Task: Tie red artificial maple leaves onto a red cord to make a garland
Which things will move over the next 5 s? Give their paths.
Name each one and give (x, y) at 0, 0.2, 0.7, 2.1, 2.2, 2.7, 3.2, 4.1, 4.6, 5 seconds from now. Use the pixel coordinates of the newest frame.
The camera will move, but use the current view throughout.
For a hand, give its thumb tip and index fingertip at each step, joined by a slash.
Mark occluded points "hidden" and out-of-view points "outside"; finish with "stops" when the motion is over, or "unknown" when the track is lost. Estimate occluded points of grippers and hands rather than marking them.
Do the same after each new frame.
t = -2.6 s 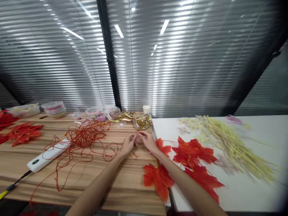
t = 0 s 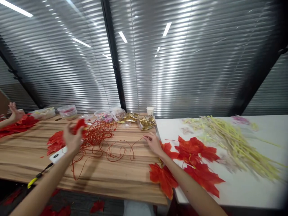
red maple leaf sprig: hidden (130, 126) (140, 135) (141, 137) (141, 137) (143, 137) stops
right hand: (144, 137)/(142, 137) (144, 136)/(143, 137) (144, 136)/(143, 137) (144, 143)/(143, 144) (144, 143)/(143, 144) (144, 142)/(143, 143) stops

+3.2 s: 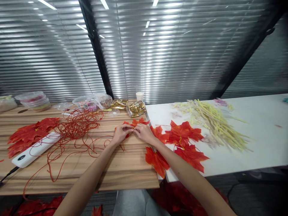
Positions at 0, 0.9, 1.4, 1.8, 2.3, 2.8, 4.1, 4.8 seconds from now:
red maple leaf sprig: (132, 125) (133, 125) (133, 125) (133, 125) (134, 125) (134, 126) (130, 126) (135, 119)
left hand: (134, 130)/(133, 128) (134, 131)/(134, 128) (134, 130)/(133, 128) (133, 128)/(134, 128) (133, 130)/(132, 129) (133, 130)/(132, 129) (132, 130)/(134, 131) (133, 131)/(131, 121)
right hand: (134, 130)/(133, 132) (134, 131)/(134, 131) (134, 129)/(133, 130) (134, 129)/(133, 130) (133, 129)/(133, 130) (133, 130)/(132, 131) (134, 129)/(132, 130) (143, 119)/(141, 120)

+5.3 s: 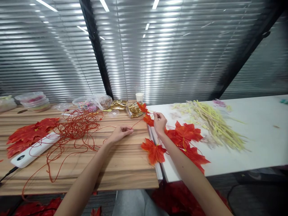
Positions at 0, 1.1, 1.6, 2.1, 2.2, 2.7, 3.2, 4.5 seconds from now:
left hand: (133, 131)/(133, 131) (128, 125)/(128, 126) (128, 126)/(127, 124) (129, 126)/(127, 124) (129, 126)/(127, 124) (129, 127)/(128, 125) stops
right hand: (156, 113)/(154, 115) (156, 113)/(154, 115) (155, 113)/(153, 115) (155, 114)/(153, 113) (155, 114)/(153, 112) (154, 115)/(152, 113) (154, 116)/(151, 113) (151, 117)/(149, 115)

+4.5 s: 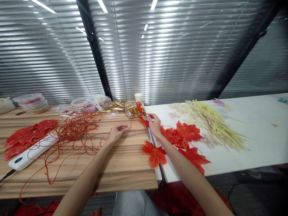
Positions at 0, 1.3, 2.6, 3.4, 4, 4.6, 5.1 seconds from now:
left hand: (130, 128)/(128, 127) (130, 129)/(129, 128) (130, 129)/(129, 128) (130, 129)/(129, 129) (129, 129)/(129, 127) (126, 125)/(125, 126) (120, 121)/(120, 124)
right hand: (150, 117)/(148, 115) (149, 118)/(147, 115) (149, 118)/(146, 116) (149, 118)/(146, 116) (149, 118)/(147, 116) (148, 116)/(146, 117) (146, 116)/(148, 121)

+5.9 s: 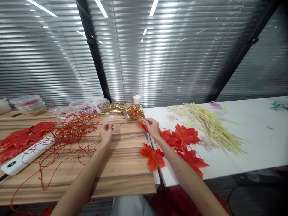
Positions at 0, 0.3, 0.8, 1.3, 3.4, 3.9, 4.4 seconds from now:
left hand: (112, 122)/(111, 125) (113, 123)/(112, 124) (119, 123)/(118, 125) (125, 128)/(125, 127) unknown
right hand: (144, 120)/(143, 121) (144, 120)/(143, 120) (147, 118)/(143, 116) (133, 129)/(128, 120) (129, 135)/(129, 138) stops

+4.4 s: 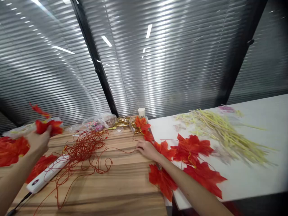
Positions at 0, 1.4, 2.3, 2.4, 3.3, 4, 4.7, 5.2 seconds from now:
red maple leaf sprig: (46, 122) (131, 131) (137, 133) (138, 133) (141, 134) stops
left hand: (54, 124)/(50, 127) (131, 138)/(129, 142) (136, 140)/(137, 143) unknown
right hand: (136, 148)/(136, 150) (141, 140)/(139, 140) (139, 142)/(139, 146) (139, 143)/(138, 147) (138, 145)/(138, 149) stops

